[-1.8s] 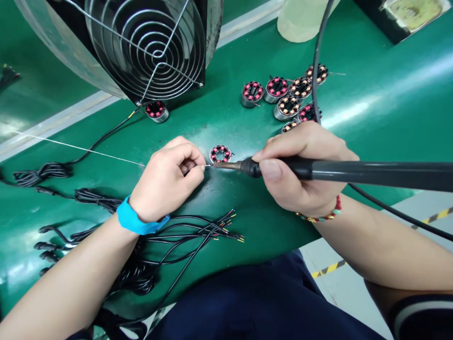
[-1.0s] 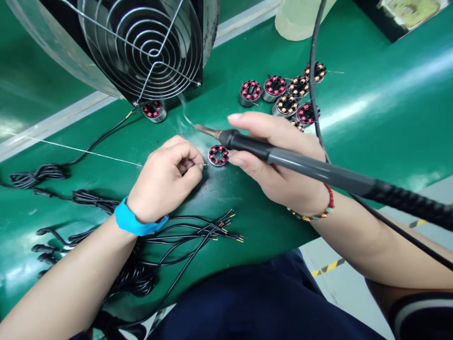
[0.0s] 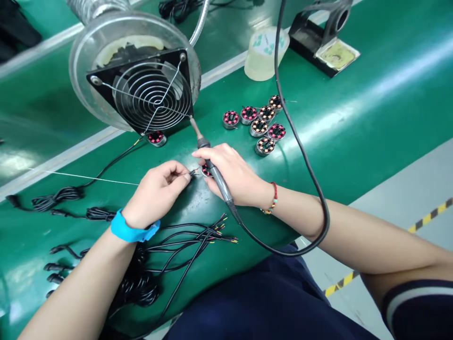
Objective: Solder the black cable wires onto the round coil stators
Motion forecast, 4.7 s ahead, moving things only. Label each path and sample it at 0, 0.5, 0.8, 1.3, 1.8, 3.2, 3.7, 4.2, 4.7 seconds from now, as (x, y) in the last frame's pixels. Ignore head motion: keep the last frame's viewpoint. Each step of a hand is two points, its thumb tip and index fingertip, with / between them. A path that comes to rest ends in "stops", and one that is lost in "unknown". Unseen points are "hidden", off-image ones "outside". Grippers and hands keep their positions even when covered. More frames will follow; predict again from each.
soldering iron: (215, 172) (214, 177) (215, 176) (238, 160) (250, 162) hidden (241, 153) (239, 150) (253, 156)
pink coil stator: (205, 170) (204, 173) (202, 179) (174, 150) (162, 152) hidden hidden hidden hidden
pink coil stator: (156, 138) (156, 138) (156, 138) (156, 138) (158, 144) hidden hidden hidden (11, 98)
bundled black cable: (99, 214) (101, 213) (100, 212) (103, 215) (103, 215) (103, 215) (103, 215) (5, 142) hidden
bundled black cable: (57, 198) (57, 198) (57, 198) (57, 198) (57, 198) (57, 198) (66, 168) outside hidden
thin silver solder wire: (92, 178) (79, 178) (69, 176) outside (10, 173) outside hidden hidden hidden
left hand: (194, 177)/(190, 181) (203, 177)/(199, 183) (204, 183)/(201, 189) (162, 150)/(159, 145) (171, 152)/(164, 143) (142, 85)/(135, 82) (85, 149)/(73, 150) (39, 156)/(32, 141) (107, 183)/(110, 196)
right hand: (211, 177)/(194, 157) (208, 177)/(193, 162) (207, 176)/(194, 162) (224, 157)/(212, 136) (237, 150)/(222, 133) unknown

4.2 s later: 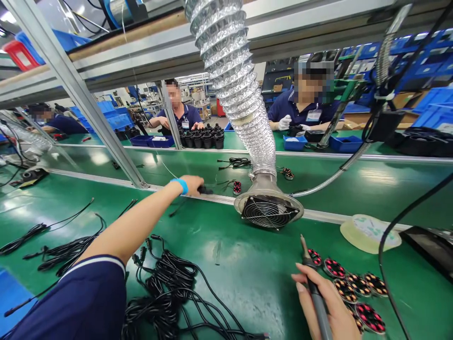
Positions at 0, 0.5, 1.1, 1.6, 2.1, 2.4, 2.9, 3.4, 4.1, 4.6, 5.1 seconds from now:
soldering iron: (316, 295) (328, 313) (303, 329) (333, 337) (336, 337) (334, 333) (370, 330) (326, 287) (299, 296) (288, 296) (291, 300)
pink coil stator: (313, 258) (313, 258) (313, 258) (313, 258) (313, 258) (313, 258) (313, 258) (311, 258) (271, 275) (274, 278) (275, 279)
bundled black cable: (204, 190) (194, 190) (194, 190) (194, 190) (194, 190) (194, 190) (194, 190) (194, 190) (194, 190) hidden hidden
bundled black cable: hidden hidden hidden (176, 269) (176, 260) (187, 235) (193, 234) (196, 236) (201, 237) (210, 239) (209, 239)
bundled black cable: hidden hidden hidden (169, 278) (172, 270) (184, 241) (184, 240) (186, 242) stops
thin silver solder wire: (149, 132) (148, 127) (204, 194) (152, 193) (165, 198) (169, 186) (207, 195) (198, 190) (200, 195) (210, 209) (212, 204)
left hand: (198, 193)/(200, 185) (210, 226)/(204, 233) (267, 303)/(249, 311) (168, 270)/(179, 260) (174, 264)/(173, 262) (180, 242)/(184, 235) (234, 267)/(236, 267) (243, 273)/(239, 275) (261, 275)/(256, 279) (269, 264)/(255, 268) (263, 270)/(265, 271)
right hand: (301, 283)/(294, 265) (304, 286)/(297, 268) (280, 302)/(277, 292) (301, 305)/(301, 284) (304, 300)/(303, 280) (304, 299)/(301, 280) (339, 294)/(337, 276) (315, 279)/(312, 255) (281, 287)/(281, 260) (272, 283)/(273, 262) (272, 283)/(275, 263)

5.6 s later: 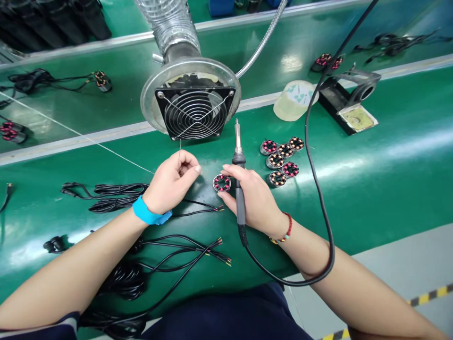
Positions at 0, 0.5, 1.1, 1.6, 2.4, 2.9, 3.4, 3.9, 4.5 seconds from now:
soldering iron: (240, 194) (232, 201) (236, 195) (246, 191) (248, 191) (251, 188) (252, 192) (245, 196) (242, 190)
pink coil stator: (222, 183) (215, 190) (217, 188) (223, 184) stops
thin silver solder wire: (88, 139) (80, 144) (77, 146) (91, 118) (77, 141) (78, 130) (80, 124) (75, 148) (87, 148)
left hand: (201, 168)/(198, 171) (210, 182)/(205, 187) (208, 176)/(202, 187) (205, 193)/(203, 196) (212, 195)/(205, 194) (215, 181)/(213, 203) (217, 188)/(210, 209) (220, 198)/(215, 203) (203, 183)/(203, 187)
right hand: (221, 189)/(220, 168) (217, 196)/(208, 181) (220, 194)/(215, 172) (228, 188)/(225, 166) (223, 191)/(230, 162) (223, 191)/(231, 162) (222, 193)/(231, 165) (223, 197)/(225, 176) (229, 187)/(223, 164)

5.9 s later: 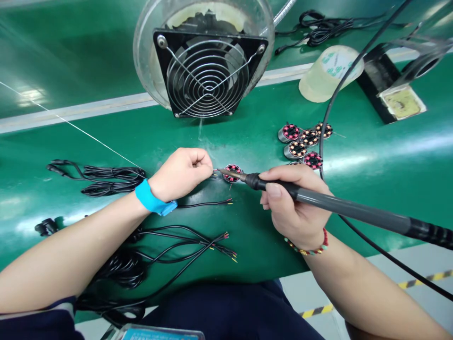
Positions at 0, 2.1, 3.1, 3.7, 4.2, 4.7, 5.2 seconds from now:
soldering iron: (308, 195) (254, 181) (258, 184) (244, 187) (324, 203) (331, 205) (328, 204)
pink coil stator: (232, 174) hidden (243, 177) (236, 180) (244, 179) stops
bundled black cable: (113, 174) (73, 179) (111, 176) (115, 173) (119, 172) (123, 171) (124, 172)
thin silver solder wire: (74, 127) outside (60, 113) (88, 129) (102, 135) (110, 138) (113, 140)
left hand: (208, 170)/(207, 177) (217, 173)/(211, 179) (212, 176)/(211, 183) (210, 178)/(211, 184) (213, 177)/(212, 185) stops
right hand: (264, 183)/(259, 179) (222, 179)/(227, 155) (233, 179)/(232, 149) (231, 178)/(223, 155) (272, 179)/(266, 182) (286, 181)/(271, 191) (284, 178)/(272, 189)

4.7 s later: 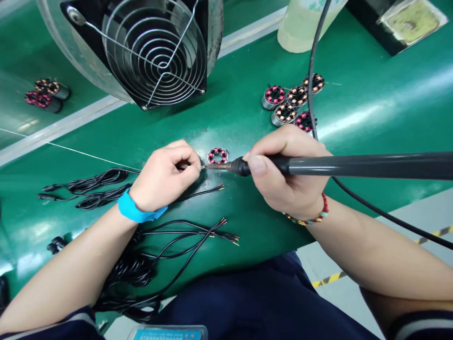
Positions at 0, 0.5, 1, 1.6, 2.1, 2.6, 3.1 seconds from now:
soldering iron: (311, 166) (310, 165) (255, 168) (235, 167) (235, 173) (240, 171) (239, 166)
pink coil stator: (218, 158) (218, 158) (215, 159) (213, 158) (213, 160) (207, 158) (204, 159)
bundled black cable: (98, 180) (98, 180) (98, 181) (99, 181) (101, 181) (99, 182) (107, 187)
thin silver solder wire: (71, 149) (74, 150) (69, 149) (63, 147) (64, 138) (7, 127) outside
left hand: (197, 166)/(196, 175) (197, 165)/(196, 174) (196, 164)/(197, 173) (193, 159)/(196, 162) (196, 165)/(196, 170) (199, 169)/(202, 177) (170, 149)/(177, 146)
right hand: (253, 149)/(249, 166) (254, 148)/(250, 164) (219, 156)/(206, 139) (217, 161)/(200, 144) (214, 166)/(198, 146) (213, 166)/(199, 144) (212, 162)/(199, 144)

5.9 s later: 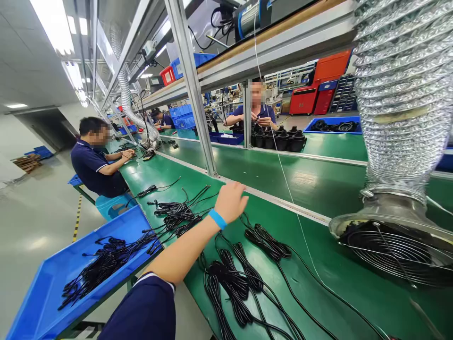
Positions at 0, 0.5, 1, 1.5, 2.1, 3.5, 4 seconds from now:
bundled black cable: (268, 242) (268, 242) (269, 241) (268, 236) stops
thin silver solder wire: (283, 170) (283, 170) (283, 170) (283, 170) (282, 185) (280, 208) (279, 210)
left hand: (248, 200)/(247, 194) outside outside (375, 333)/outside (377, 328)/(381, 339) (382, 334)/outside (381, 333)/outside

